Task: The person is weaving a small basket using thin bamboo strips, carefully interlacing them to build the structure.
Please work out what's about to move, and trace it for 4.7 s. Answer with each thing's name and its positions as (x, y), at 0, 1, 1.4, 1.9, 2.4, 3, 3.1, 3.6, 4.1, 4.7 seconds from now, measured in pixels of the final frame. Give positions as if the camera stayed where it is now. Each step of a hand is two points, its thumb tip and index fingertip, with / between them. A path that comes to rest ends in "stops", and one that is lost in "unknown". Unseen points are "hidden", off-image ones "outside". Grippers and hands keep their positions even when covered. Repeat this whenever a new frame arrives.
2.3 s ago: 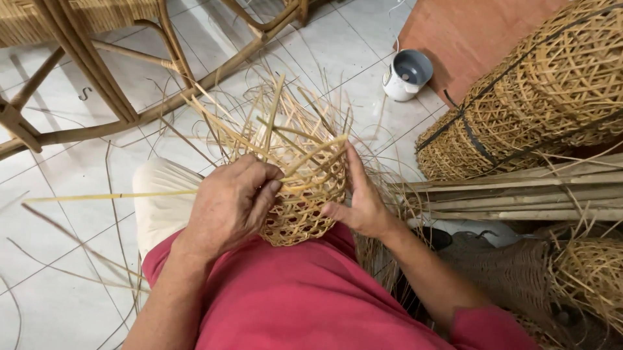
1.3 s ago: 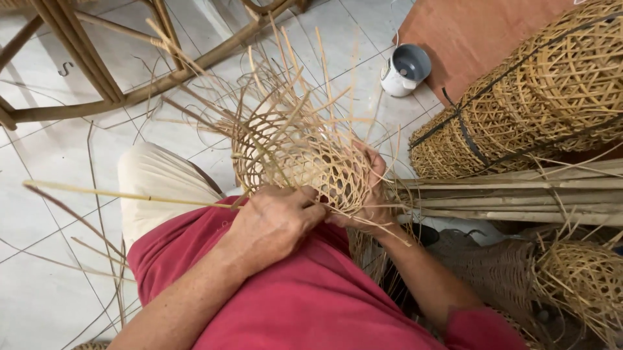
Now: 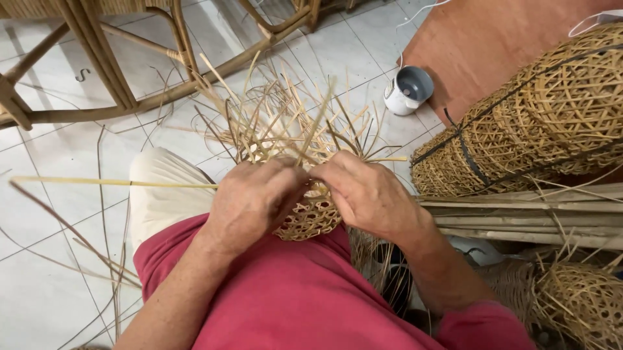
left hand: (300, 184)/(302, 179) (288, 177)/(287, 169) (284, 176)/(280, 169) (290, 186)/(282, 185) (291, 182)/(287, 171) (291, 183)/(289, 170) (294, 185)/(298, 163) (303, 172)/(292, 166) (309, 176)/(297, 171) (307, 178)/(296, 172)
right hand: (333, 178)/(309, 176) (320, 170)/(315, 170) (323, 168)/(316, 173) (323, 166)/(317, 171) (319, 169)/(316, 172) (319, 170)/(316, 175) (318, 170)/(314, 175) (322, 183)/(305, 166) (332, 185)/(316, 158) (320, 189)/(312, 175)

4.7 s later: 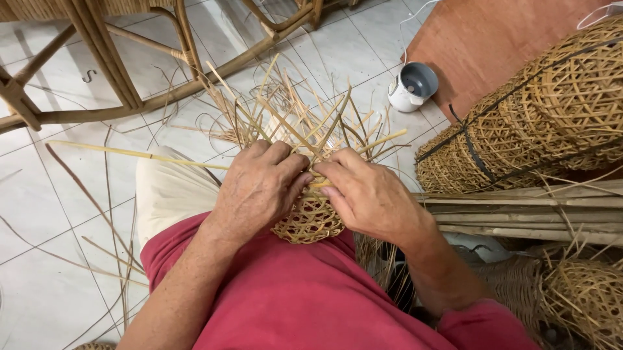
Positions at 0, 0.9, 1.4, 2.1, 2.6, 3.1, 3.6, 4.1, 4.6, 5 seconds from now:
left hand: (310, 175)/(299, 168) (241, 215)/(238, 194) outside (37, 212)/(122, 198) (232, 245)/(238, 233) (295, 181)/(294, 160) (300, 180)/(288, 153) (296, 185)/(288, 159) (297, 181)/(295, 160) (295, 215)/(283, 203)
right hand: (324, 185)/(316, 171) (339, 166)/(335, 159) (335, 169)/(336, 162) (326, 170)/(325, 162) (317, 170)/(315, 166) (310, 177)/(311, 169) (310, 179)/(310, 170) (338, 172)/(315, 152) (322, 177)/(307, 165) (319, 169)/(318, 170)

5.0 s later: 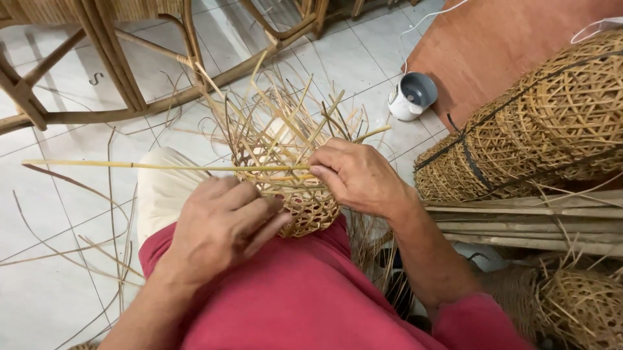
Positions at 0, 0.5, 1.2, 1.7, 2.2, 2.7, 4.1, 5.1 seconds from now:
left hand: (288, 212)/(277, 200) (271, 166)/(281, 155) (285, 125)/(300, 110) (286, 162)/(288, 162) (273, 160)/(286, 150) (247, 150)/(257, 150) (261, 160)/(267, 157) (269, 196)/(277, 182)
right hand: (313, 169)/(313, 170) (296, 166)/(295, 168) (291, 168)/(293, 169) (290, 172)/(291, 175) (294, 168)/(296, 170) (293, 169)/(291, 169) (299, 171)/(291, 168) (304, 170)/(300, 174)

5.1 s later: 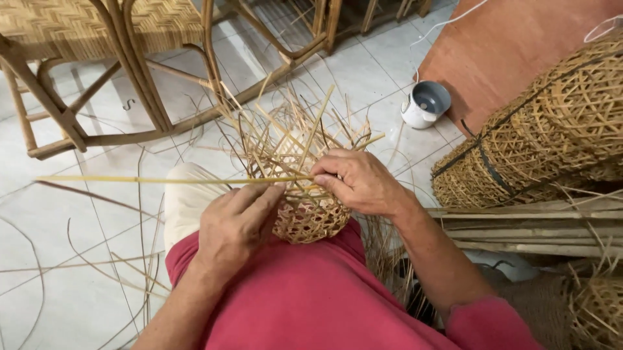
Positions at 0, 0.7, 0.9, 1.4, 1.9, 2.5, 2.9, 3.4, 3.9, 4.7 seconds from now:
left hand: (281, 198)/(288, 185) (276, 189)/(281, 188) (286, 215)/(296, 208) (292, 165)/(297, 164) (285, 174)/(293, 167) (285, 175)/(286, 176) (284, 178)/(285, 181) (294, 177)/(296, 171) (290, 179)/(294, 177) (289, 189)/(306, 167)
right hand: (314, 174)/(310, 178) (314, 173)/(310, 179) (312, 178)/(306, 177) (317, 180)/(312, 180) (307, 176)/(311, 180) (302, 181)/(315, 179) (302, 177)/(309, 179) (306, 177)/(305, 183) (302, 179)/(299, 184) (307, 173)/(313, 185)

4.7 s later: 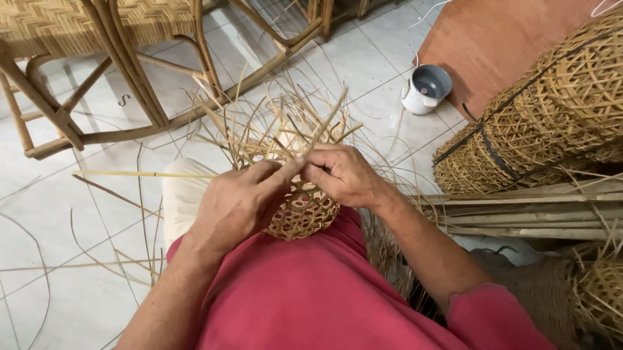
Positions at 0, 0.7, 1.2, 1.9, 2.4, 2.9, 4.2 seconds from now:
left hand: (284, 186)/(300, 163) (284, 183)/(294, 156) (291, 193)/(289, 166) (299, 198)/(298, 177) (297, 193)/(294, 172) (299, 191)/(300, 170) (301, 192)/(299, 168)
right hand: (302, 168)/(309, 180) (304, 174)/(296, 164) (326, 176)/(322, 160) (336, 163)/(320, 153) (319, 166)/(318, 145) (329, 169)/(311, 158) (314, 171)/(304, 162)

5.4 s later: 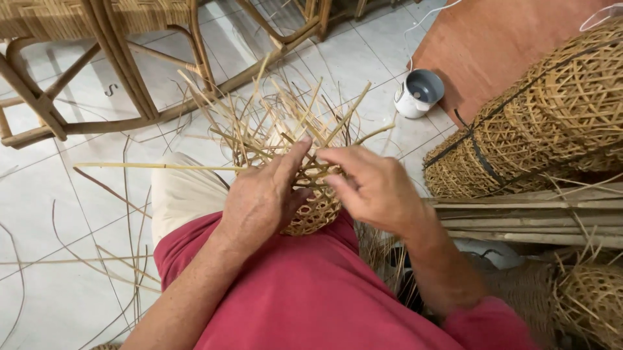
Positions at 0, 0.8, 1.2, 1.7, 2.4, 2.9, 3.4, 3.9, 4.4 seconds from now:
left hand: (307, 187)/(308, 140) (282, 190)/(261, 140) (288, 205)/(247, 137) (283, 222)/(270, 221) (279, 179)/(277, 173) (279, 181)/(275, 178) (277, 178)/(275, 180) (269, 158)/(269, 167) (264, 160)/(265, 167)
right hand: (331, 174)/(318, 154) (329, 176)/(322, 158) (331, 177)/(327, 164) (316, 179)/(312, 165) (305, 186)/(299, 165) (302, 189)/(298, 168) (303, 186)/(295, 167) (302, 185)/(294, 157) (303, 186)/(299, 152)

